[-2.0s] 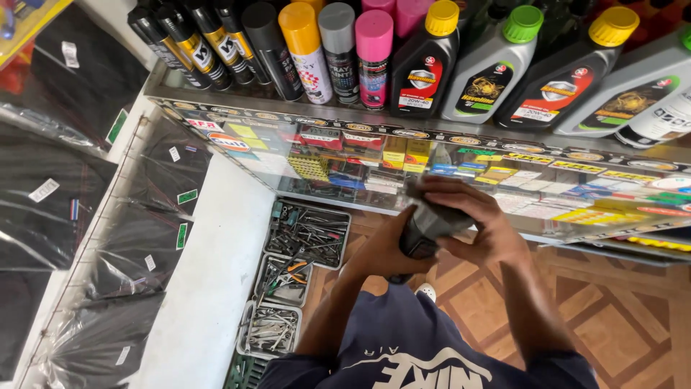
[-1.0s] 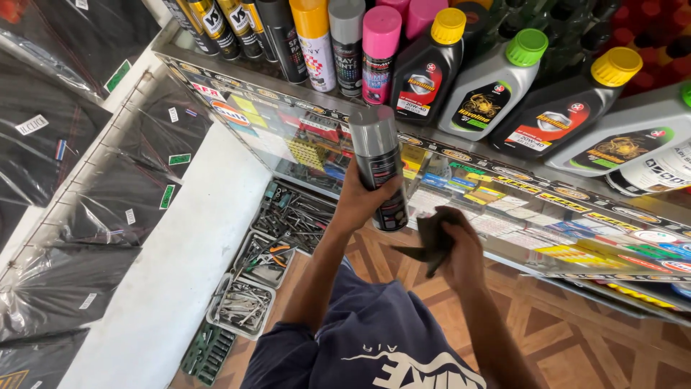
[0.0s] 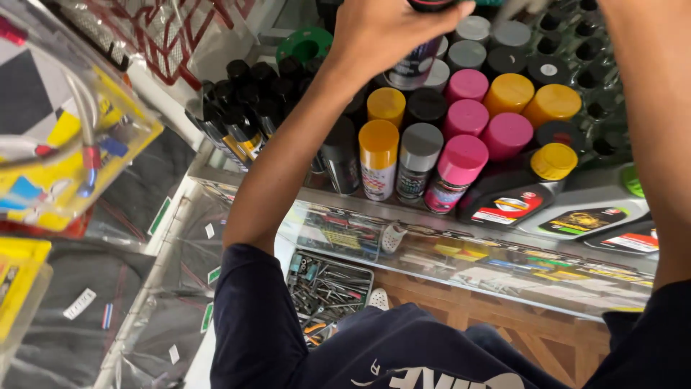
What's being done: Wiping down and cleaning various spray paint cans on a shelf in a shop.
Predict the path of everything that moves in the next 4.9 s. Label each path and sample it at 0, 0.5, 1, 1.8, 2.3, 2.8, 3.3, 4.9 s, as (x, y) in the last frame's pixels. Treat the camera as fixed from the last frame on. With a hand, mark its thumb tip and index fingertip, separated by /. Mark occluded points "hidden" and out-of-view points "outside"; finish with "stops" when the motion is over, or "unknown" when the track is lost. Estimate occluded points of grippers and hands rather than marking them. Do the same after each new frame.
black spray paint can with gray cap: (429, 126) (389, 11) (394, 12) (398, 46) (401, 50) (397, 55) stops

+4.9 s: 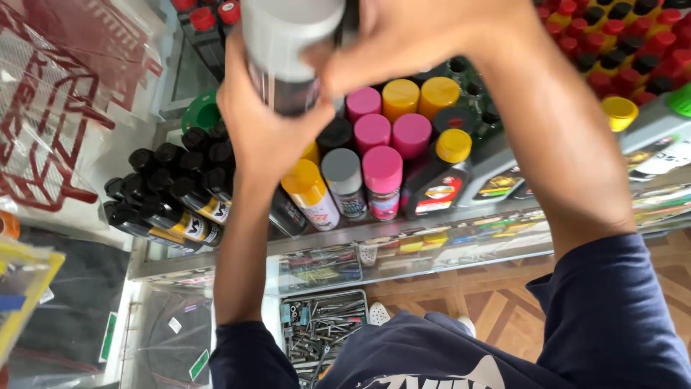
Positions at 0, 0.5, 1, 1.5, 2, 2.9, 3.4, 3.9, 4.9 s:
black spray paint can with silver cap: (289, 54) (474, 323) (529, 343) (549, 334) (526, 339) (530, 329) (542, 342) (544, 348) (563, 355)
small dark wiping cloth: hidden (582, 321) (611, 373) (601, 318) (566, 386) (566, 358) (582, 353) (579, 351) (603, 364)
left hand: (327, 97)/(259, 23) (492, 323)/(434, 275) (561, 367)/(521, 325) (584, 362)/(552, 324) (533, 356)/(515, 320) (508, 323)/(509, 309) (525, 334)/(511, 306) (530, 340)/(517, 316) (563, 351)/(545, 327)
right hand: (332, 85)/(299, 38) (528, 352)/(511, 280) (625, 341)/(613, 349) (610, 300)/(606, 293) outside/(564, 359) outside/(558, 334) outside/(561, 317) outside/(559, 310) outside/(591, 326)

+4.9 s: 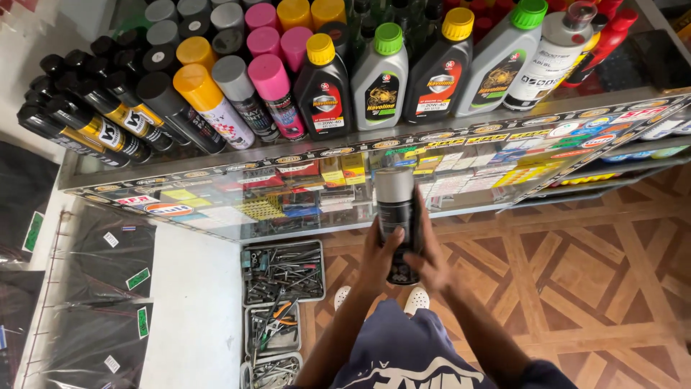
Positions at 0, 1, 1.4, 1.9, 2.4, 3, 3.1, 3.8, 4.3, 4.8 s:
black spray paint can with silver cap: (398, 227) (398, 221) (369, 214) (368, 215) (371, 211) (369, 216) (374, 219) (390, 220) (388, 220) (379, 218)
small dark wiping cloth: (417, 225) (420, 231) (394, 266) (389, 265) (389, 264) (383, 260) (395, 256) (400, 227) (400, 241) (395, 257)
left hand: (403, 228)/(398, 214) (407, 224)/(402, 211) (379, 217)/(373, 204) (380, 222)/(364, 201) (378, 212)/(363, 199) (377, 216)/(363, 200) (383, 221)/(368, 202) (388, 224)/(382, 209) stops
right hand: (399, 256)/(412, 196) (405, 263)/(413, 200) (389, 289)/(391, 229) (382, 284)/(386, 229) (381, 284)/(384, 229) (377, 282)/(381, 230) (382, 279)/(389, 220) (391, 250)/(403, 189) (395, 257)/(404, 202) (395, 267)/(401, 226)

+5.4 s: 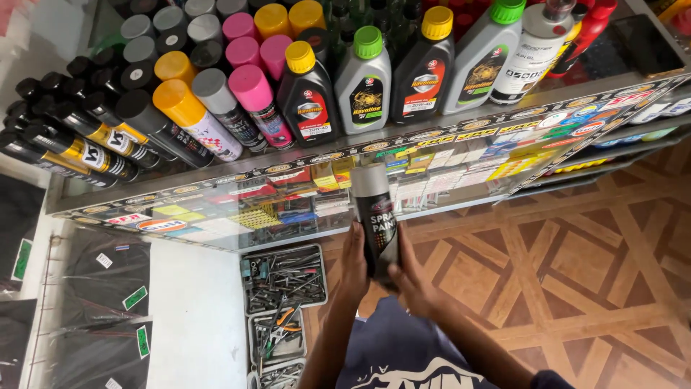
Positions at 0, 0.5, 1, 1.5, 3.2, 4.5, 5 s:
black spray paint can with silver cap: (378, 223) (375, 230) (363, 223) (374, 220) (343, 209) (394, 248) (395, 251)
small dark wiping cloth: (389, 260) (385, 229) (379, 261) (382, 215) (386, 271) (400, 182) (397, 199)
left hand: (358, 223)/(366, 213) (376, 239)/(365, 215) (369, 223)/(357, 207) (370, 218)/(360, 206) (370, 215)/(346, 204) (407, 259)/(398, 238) (410, 268)/(389, 238)
right hand: (389, 264)/(396, 221) (384, 237)/(391, 199) (375, 257)/(381, 213) (377, 233)/(387, 188) (405, 272)/(384, 247) (430, 220)/(406, 179) (402, 242)/(392, 210)

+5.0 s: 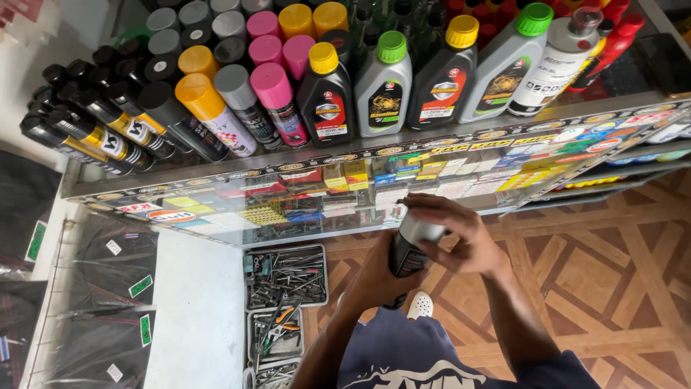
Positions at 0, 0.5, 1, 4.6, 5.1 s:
black spray paint can with silver cap: (410, 255) (400, 265) (414, 231) outside outside
left hand: (424, 273)/(404, 242) (416, 279)/(417, 241) (423, 257)/(398, 229) outside (217, 2)/outside
right hand: (418, 247)/(410, 214) (413, 244)/(409, 215) (417, 225)/(417, 203) unknown

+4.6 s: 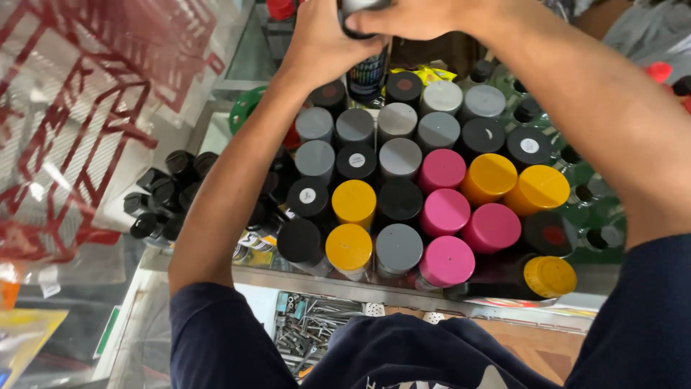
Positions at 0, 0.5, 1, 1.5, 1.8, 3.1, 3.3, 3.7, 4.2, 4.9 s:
black spray paint can with silver cap: (366, 52) (367, 59) (371, 75) (372, 83) (374, 87) (403, 101) (403, 101) (403, 101) (403, 101) hidden
left hand: (377, 37)/outside (378, 92)/(349, 46) (377, 103)/(358, 59) (360, 98)/(357, 74) (357, 98)/(358, 72) (367, 97)/(378, 70) (363, 97)/(370, 68) (469, 288)/(502, 257) outside (332, 312)/(282, 271)

